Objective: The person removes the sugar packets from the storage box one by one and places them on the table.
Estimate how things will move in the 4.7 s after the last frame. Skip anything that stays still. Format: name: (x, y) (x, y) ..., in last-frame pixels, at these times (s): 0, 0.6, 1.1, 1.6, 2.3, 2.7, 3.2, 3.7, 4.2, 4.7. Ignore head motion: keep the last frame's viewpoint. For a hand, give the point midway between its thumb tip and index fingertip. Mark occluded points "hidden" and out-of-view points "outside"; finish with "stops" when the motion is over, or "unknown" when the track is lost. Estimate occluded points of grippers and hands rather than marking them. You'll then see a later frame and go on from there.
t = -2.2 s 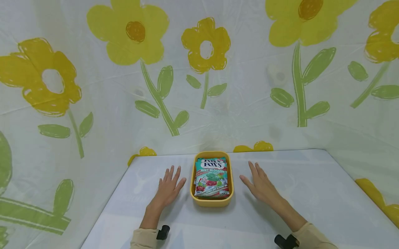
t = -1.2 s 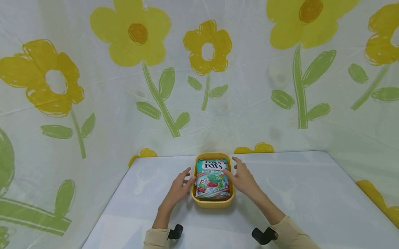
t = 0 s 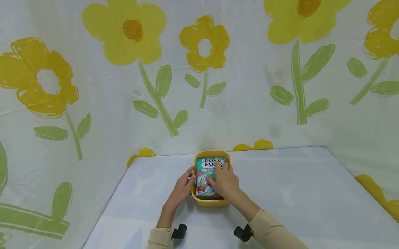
teal Fox's mint candy packet: (209, 178) (209, 178) (210, 179) (211, 179) (210, 179) (210, 178) (209, 178) (208, 177) (215, 172) (228, 164)
right hand: (210, 171) (210, 171) (213, 167) (213, 168) (214, 170) (212, 168) (212, 168) (212, 164) (220, 159) (234, 153)

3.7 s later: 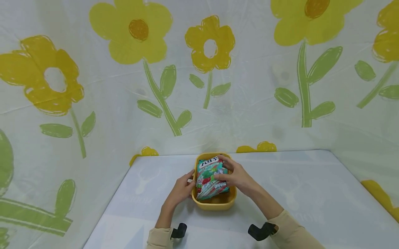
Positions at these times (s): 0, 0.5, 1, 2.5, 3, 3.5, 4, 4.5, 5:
teal Fox's mint candy packet: (211, 178) (218, 173) (232, 165) (254, 162) (252, 167) (250, 170) (249, 172) (249, 173) (250, 175)
right hand: (215, 166) (223, 160) (238, 154) (262, 152) (260, 156) (256, 160) (255, 161) (254, 163) (254, 170)

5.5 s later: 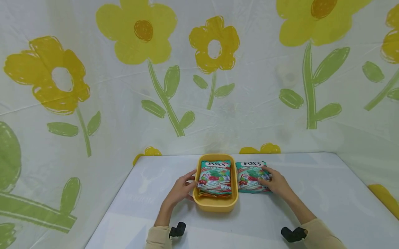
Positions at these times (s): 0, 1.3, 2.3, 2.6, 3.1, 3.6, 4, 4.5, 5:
right hand: (260, 174) (260, 179) (256, 183) (252, 181) (239, 179) (229, 177) (219, 173) (216, 174) (215, 173)

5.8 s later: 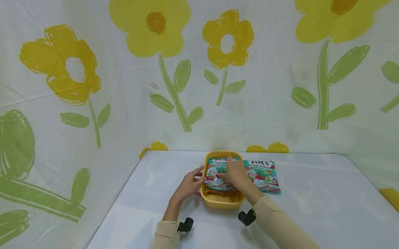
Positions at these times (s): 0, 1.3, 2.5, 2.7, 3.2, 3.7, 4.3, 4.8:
teal Fox's mint candy packet: (222, 174) (221, 171) (219, 171) (219, 172) (222, 172) (226, 170) (232, 169) (242, 168)
right hand: (222, 169) (225, 159) (220, 160) (222, 160) (225, 161) (231, 159) (238, 159) (249, 159)

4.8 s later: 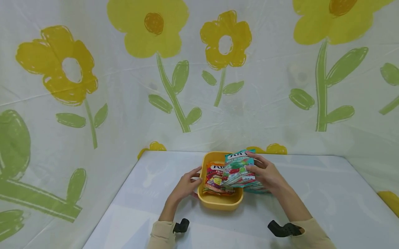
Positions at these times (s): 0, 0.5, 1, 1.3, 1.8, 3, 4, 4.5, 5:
teal Fox's mint candy packet: (239, 169) (247, 169) (253, 169) (257, 169) (267, 169) (286, 174) (291, 175) stops
right hand: (246, 160) (255, 161) (262, 161) (268, 161) (278, 160) (298, 165) (302, 165) (300, 164) (296, 171)

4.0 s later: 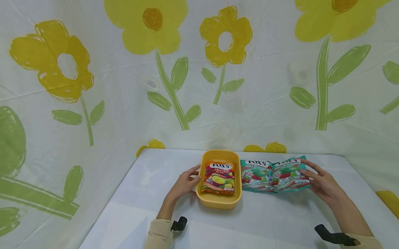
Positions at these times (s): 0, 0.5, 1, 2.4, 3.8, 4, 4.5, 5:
right hand: (302, 164) (299, 163) (296, 170) (296, 179) unknown

